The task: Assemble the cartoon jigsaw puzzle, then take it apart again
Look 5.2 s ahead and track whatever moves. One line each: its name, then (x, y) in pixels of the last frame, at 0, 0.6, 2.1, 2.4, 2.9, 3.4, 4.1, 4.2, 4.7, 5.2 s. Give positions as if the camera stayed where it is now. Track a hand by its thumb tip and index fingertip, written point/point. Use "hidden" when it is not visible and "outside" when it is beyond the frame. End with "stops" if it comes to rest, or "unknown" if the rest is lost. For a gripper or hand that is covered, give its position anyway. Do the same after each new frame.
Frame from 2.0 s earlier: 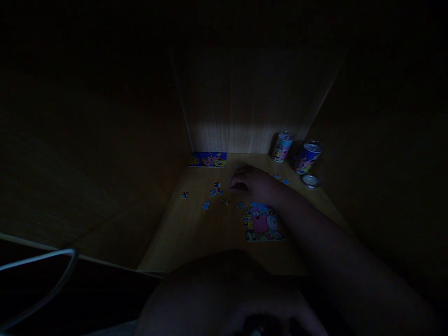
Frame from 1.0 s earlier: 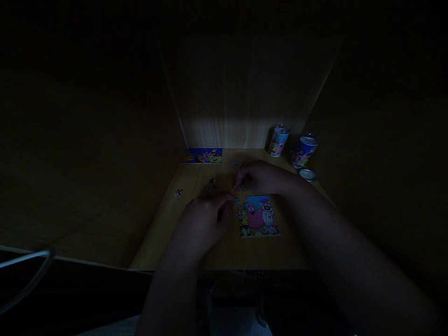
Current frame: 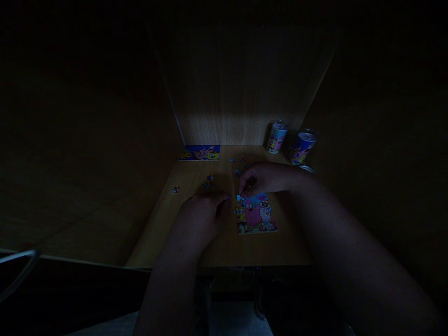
left hand: (227, 203)/(232, 205) (233, 213)/(241, 215) (235, 215)/(241, 216) (235, 214)/(241, 216) (220, 195)/(223, 196) (227, 201)/(231, 200) (230, 203)/(236, 200) (231, 203)/(236, 201) (233, 204)/(240, 202) (231, 205)/(243, 204)

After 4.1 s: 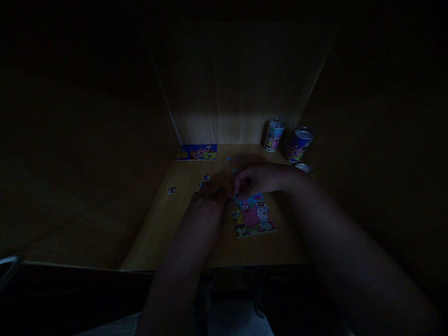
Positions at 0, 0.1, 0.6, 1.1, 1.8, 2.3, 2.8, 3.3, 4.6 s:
left hand: (227, 203)/(233, 200) (228, 203)/(233, 200) (230, 204)/(237, 202) (227, 205)/(240, 203) (247, 237)/(245, 203) (244, 230)/(244, 202) (244, 222)/(248, 209) (228, 199)/(228, 190) (202, 189)/(204, 189)
right hand: (240, 202)/(237, 197) (241, 202)/(237, 197) (240, 203)/(238, 197) (240, 204)/(238, 198) (252, 145)/(255, 153) (268, 153)/(274, 152) (265, 156)/(271, 154) (270, 151)/(275, 154) (260, 176)/(255, 175)

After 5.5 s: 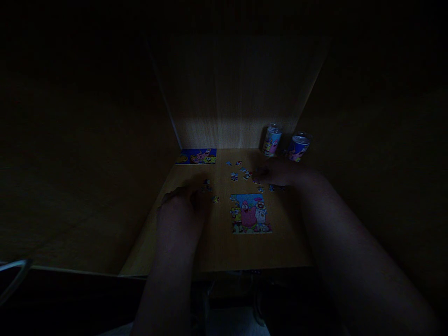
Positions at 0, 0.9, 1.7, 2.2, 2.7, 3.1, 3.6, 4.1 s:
blue and white jigsaw piece: (234, 176) (234, 176) (234, 175) (233, 184) (229, 191) stops
left hand: (198, 194)/(200, 188) (198, 195)/(199, 191) (197, 195)/(199, 191) (185, 197)/(183, 183) (174, 218)/(187, 205) (252, 264)/(272, 259) (226, 208)/(240, 187) (215, 200)/(220, 195)
right hand: (255, 181)/(263, 184) (247, 175)/(240, 176) (245, 178)/(234, 176) (245, 182)/(235, 186) (247, 171)/(238, 171) (280, 189)/(272, 191) (285, 210)/(276, 207) (277, 210)/(269, 210)

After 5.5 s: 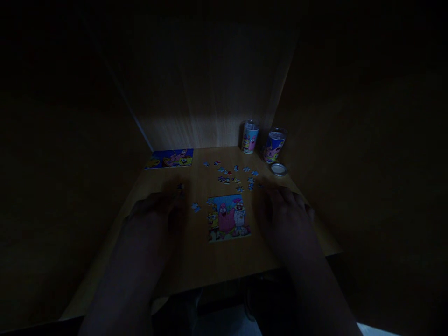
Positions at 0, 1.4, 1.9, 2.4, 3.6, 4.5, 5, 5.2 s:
partly assembled cartoon jigsaw puzzle: (227, 218) (228, 219) (233, 221) (234, 221) (240, 224) (241, 225) (237, 224) (237, 224)
blue and white jigsaw piece: (196, 207) hidden hidden hidden hidden (214, 209) (201, 210) (202, 210)
left hand: (176, 210)/(181, 210) (202, 210)/(209, 207) (200, 209)/(208, 207) (199, 208)/(208, 205) (200, 208)/(210, 204) (212, 217)/(222, 197) (192, 212)/(202, 200) (197, 213)/(207, 204)
right hand: (265, 204)/(266, 195) (240, 219)/(234, 203) (244, 212)/(241, 212) (240, 222)/(234, 199) (223, 231)/(219, 204) (232, 221)/(222, 213) (237, 217)/(228, 208) (247, 213)/(236, 214)

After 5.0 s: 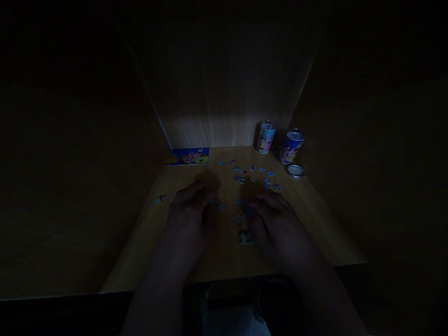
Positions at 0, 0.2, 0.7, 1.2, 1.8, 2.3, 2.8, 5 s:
blue and white jigsaw piece: (221, 205) (221, 206) (228, 210) (231, 214) (230, 211) (229, 213) hidden (208, 199)
left hand: (209, 207)/(218, 196) (214, 209)/(224, 201) (219, 213)/(225, 211) (224, 215)/(229, 213) (218, 209)/(223, 206) (215, 216)/(236, 214) (207, 209)/(217, 199) unknown
right hand: (253, 215)/(244, 205) (263, 212)/(252, 212) (262, 215)/(254, 214) stops

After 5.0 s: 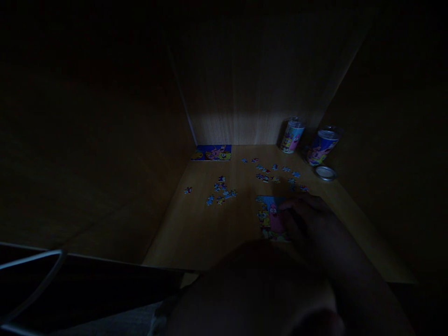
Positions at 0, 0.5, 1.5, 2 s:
yellowish jigsaw piece: (220, 200) (226, 204) (241, 213) hidden

